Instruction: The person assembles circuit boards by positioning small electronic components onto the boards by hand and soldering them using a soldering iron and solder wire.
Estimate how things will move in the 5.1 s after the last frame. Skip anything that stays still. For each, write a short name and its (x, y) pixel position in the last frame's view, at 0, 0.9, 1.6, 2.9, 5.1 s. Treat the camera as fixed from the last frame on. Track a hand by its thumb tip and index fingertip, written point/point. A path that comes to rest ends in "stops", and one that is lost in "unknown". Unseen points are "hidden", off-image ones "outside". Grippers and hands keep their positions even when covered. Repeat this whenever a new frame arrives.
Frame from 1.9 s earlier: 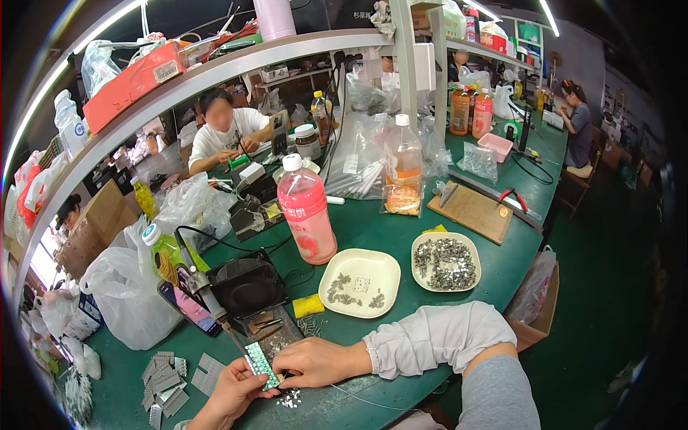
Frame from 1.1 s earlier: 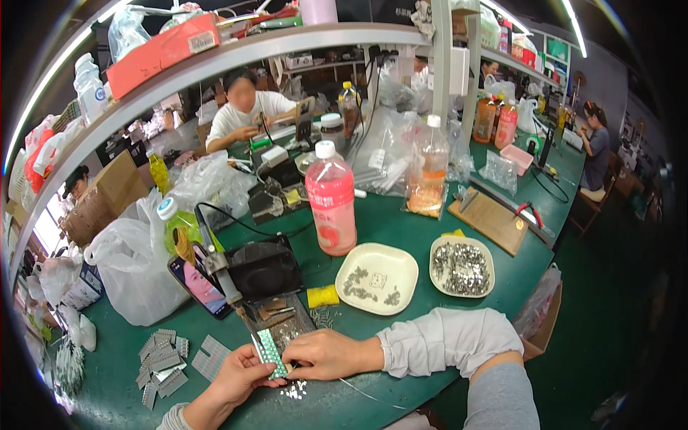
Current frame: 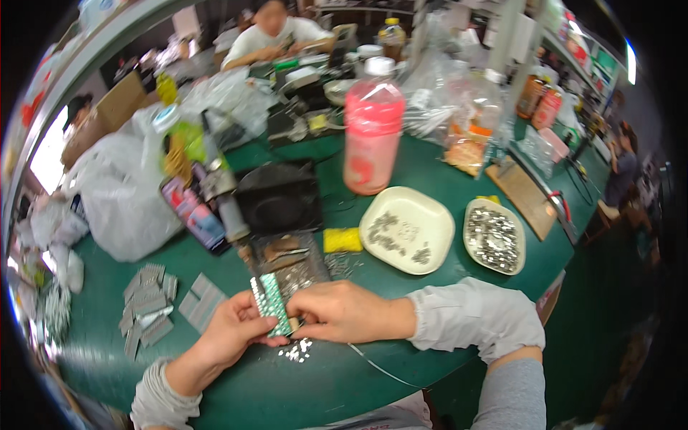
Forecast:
green circuit board strip: (271, 304) (264, 276) (266, 269) (265, 276) (256, 290)
thin solder wire: (371, 363) (332, 345) (332, 337) (324, 341) hidden
small wooden clip: (294, 324) (289, 295) (290, 293) (287, 300) (283, 310)
left hand: (274, 319)/(277, 305) (271, 295)/(267, 289) (270, 297)/(263, 284) (269, 305)/(262, 292) (261, 304)/(258, 295)
right hand: (301, 336)/(301, 317) (316, 309)/(325, 303) (318, 309)/(327, 299) (313, 309)/(317, 298) unknown

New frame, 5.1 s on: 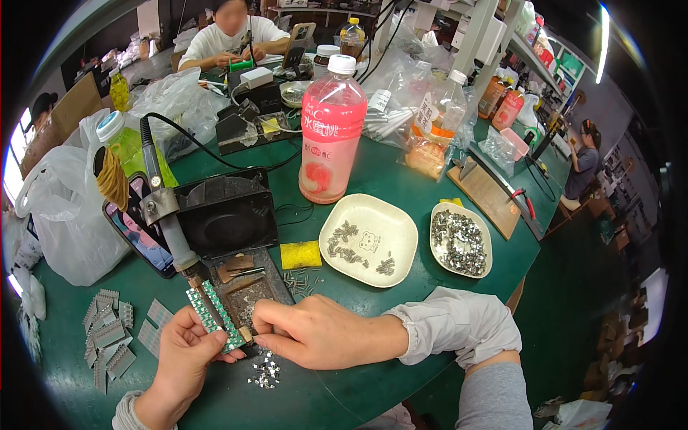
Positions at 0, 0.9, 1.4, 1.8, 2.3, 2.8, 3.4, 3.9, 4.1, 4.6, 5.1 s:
green circuit board strip: (215, 316) (224, 312) (225, 308) (227, 312) (228, 309) (233, 315) (243, 319) (246, 326) (240, 322) (242, 322) (249, 329)
thin solder wire: hidden (315, 375) (301, 373) (302, 367) (323, 383) (313, 382) (294, 375) (312, 383) (312, 380) (311, 378) (307, 372)
small wooden clip: (246, 335) (257, 332) (257, 330) (257, 336) (255, 331) (257, 337) (263, 342) (266, 339) (263, 337) (264, 338) (269, 342)
left hand: (222, 331)/(218, 321) (233, 331)/(226, 323) (235, 335)/(227, 321) (236, 337)/(228, 323) (237, 334)/(229, 326) (244, 340)/(230, 337) (251, 347)/(237, 344) (253, 349)/(245, 346) (249, 345)/(239, 342) (250, 345)/(239, 342) (256, 353)/(247, 350)

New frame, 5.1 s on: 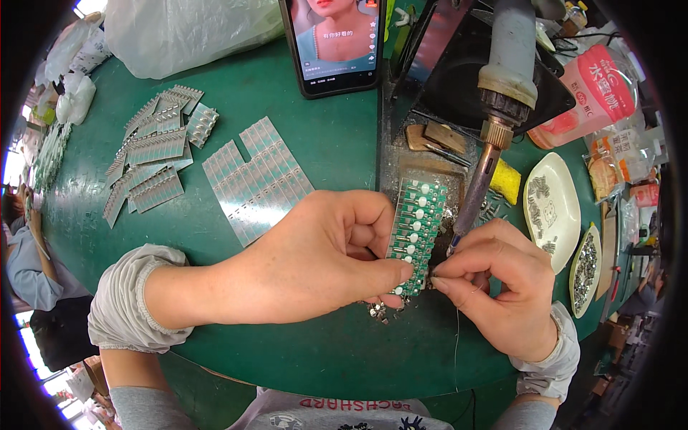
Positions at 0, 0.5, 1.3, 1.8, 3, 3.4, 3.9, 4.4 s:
green circuit board strip: (416, 235) (411, 231) (421, 244) (422, 232) (438, 205) (436, 214) (436, 216) (399, 209)
thin solder wire: (458, 333) (459, 332) (460, 338) (457, 328) (466, 326) (461, 326) (463, 331) (448, 355)
small wooden clip: (434, 269) (436, 277) (437, 275) (442, 266) (464, 250) (462, 256) (459, 261) hidden
left hand: (404, 274)/(393, 263) (407, 269)/(394, 257) (409, 286)/(403, 244) (411, 272)/(405, 235) (412, 263)/(418, 200) (413, 273)/(415, 214) (414, 278)/(413, 214) (402, 248)/(397, 210)
right hand: (446, 281)/(449, 270) (445, 291)/(447, 257) (442, 287)/(451, 261) (449, 279)/(456, 247) (467, 268)/(492, 260) (463, 268)/(485, 260) (465, 267)/(485, 257) (430, 286)/(430, 272)

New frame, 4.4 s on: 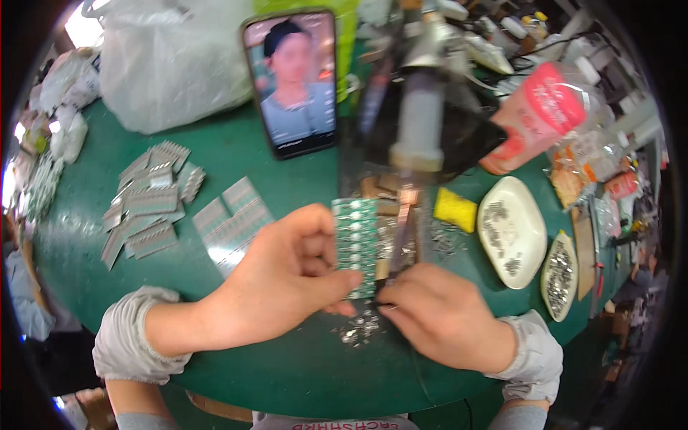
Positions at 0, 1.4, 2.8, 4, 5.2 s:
green circuit board strip: (355, 247) (344, 243) (355, 251) (359, 263) (365, 270)
thin solder wire: (417, 365) (405, 351) (407, 356) (410, 345) (420, 340)
small wooden clip: hidden hidden (384, 270) (387, 283) (396, 288)
left hand: (360, 278)/(354, 248) (342, 247)/(347, 228) (355, 260)/(341, 262) (358, 272)/(340, 272) (362, 283)/(354, 268)
right hand: (394, 309)/(390, 297) (385, 316)/(383, 303) (392, 317)/(383, 309) (414, 305)/(411, 296) (407, 300)/(405, 274)

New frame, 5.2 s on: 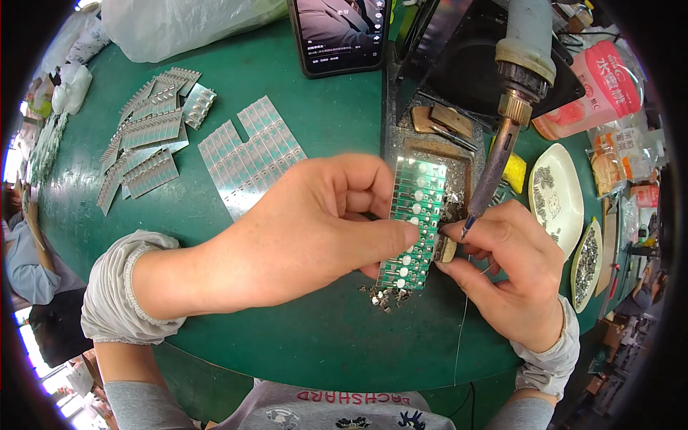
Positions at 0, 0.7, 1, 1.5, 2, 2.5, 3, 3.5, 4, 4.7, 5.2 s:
green circuit board strip: (414, 223) (421, 241) (423, 238) (434, 210) (444, 207) (440, 223) (441, 221) (435, 242) (405, 204) (372, 215) (376, 215)
thin solder wire: (463, 317) (462, 321) (462, 321) (473, 319) (469, 318) (472, 316) (461, 315) (470, 320) (440, 341) (426, 339) (419, 319)
small wooden clip: (446, 249) (446, 252) (450, 249) (470, 229) (475, 232) (472, 237) (473, 234) (466, 256) (434, 212) (399, 220) (404, 218)
left hand: (408, 238)/(400, 218) (409, 262)/(411, 214) (413, 262)/(415, 211) (420, 233)/(419, 178) (419, 236)/(423, 169) (420, 251)/(423, 188) (417, 252)/(421, 180) (413, 272)/(417, 205) (399, 220)/(399, 176) (373, 223)/(367, 185) (377, 223)/(373, 188)
right hand: (451, 266)/(459, 233) (448, 263)/(457, 235) (455, 260)/(462, 233) (478, 249)/(500, 244) (474, 251)/(499, 245) (488, 250)/(507, 243) (469, 251)/(488, 240) (493, 240)/(500, 236) (427, 286)/(423, 268) (406, 296)/(416, 282) (407, 284)/(406, 271)

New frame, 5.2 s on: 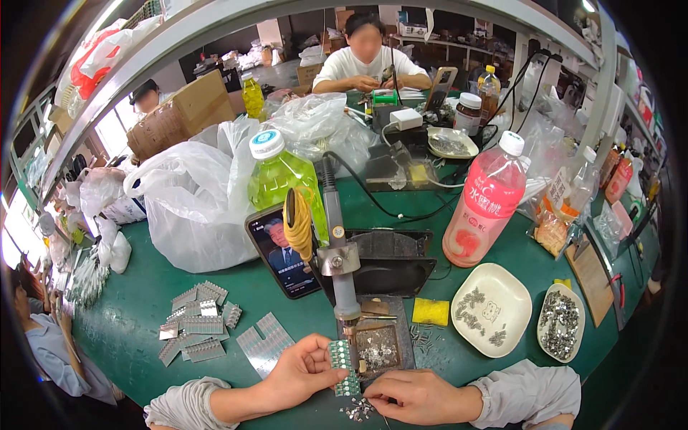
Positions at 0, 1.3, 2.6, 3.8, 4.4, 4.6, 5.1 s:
green circuit board strip: (344, 368) (343, 367) (344, 364) (357, 377) (353, 381) (350, 375) hidden
thin solder wire: (385, 420) (384, 418) (385, 417) (384, 420) (391, 419) (400, 428) outside
small wooden clip: (362, 365) (362, 366) hidden hidden (373, 376) (369, 370) hidden
left hand: (345, 372)/(340, 353) (344, 372)/(339, 353) (345, 369)/(340, 350) (355, 374)/(352, 367) (356, 374)/(348, 371) (350, 368)/(342, 365) unknown
right hand: (373, 402)/(368, 394) (372, 401)/(366, 392) (373, 399)/(370, 390) (382, 387)/(381, 379) (392, 388)/(381, 381) (392, 409)/(384, 399) (393, 408)/(386, 400)

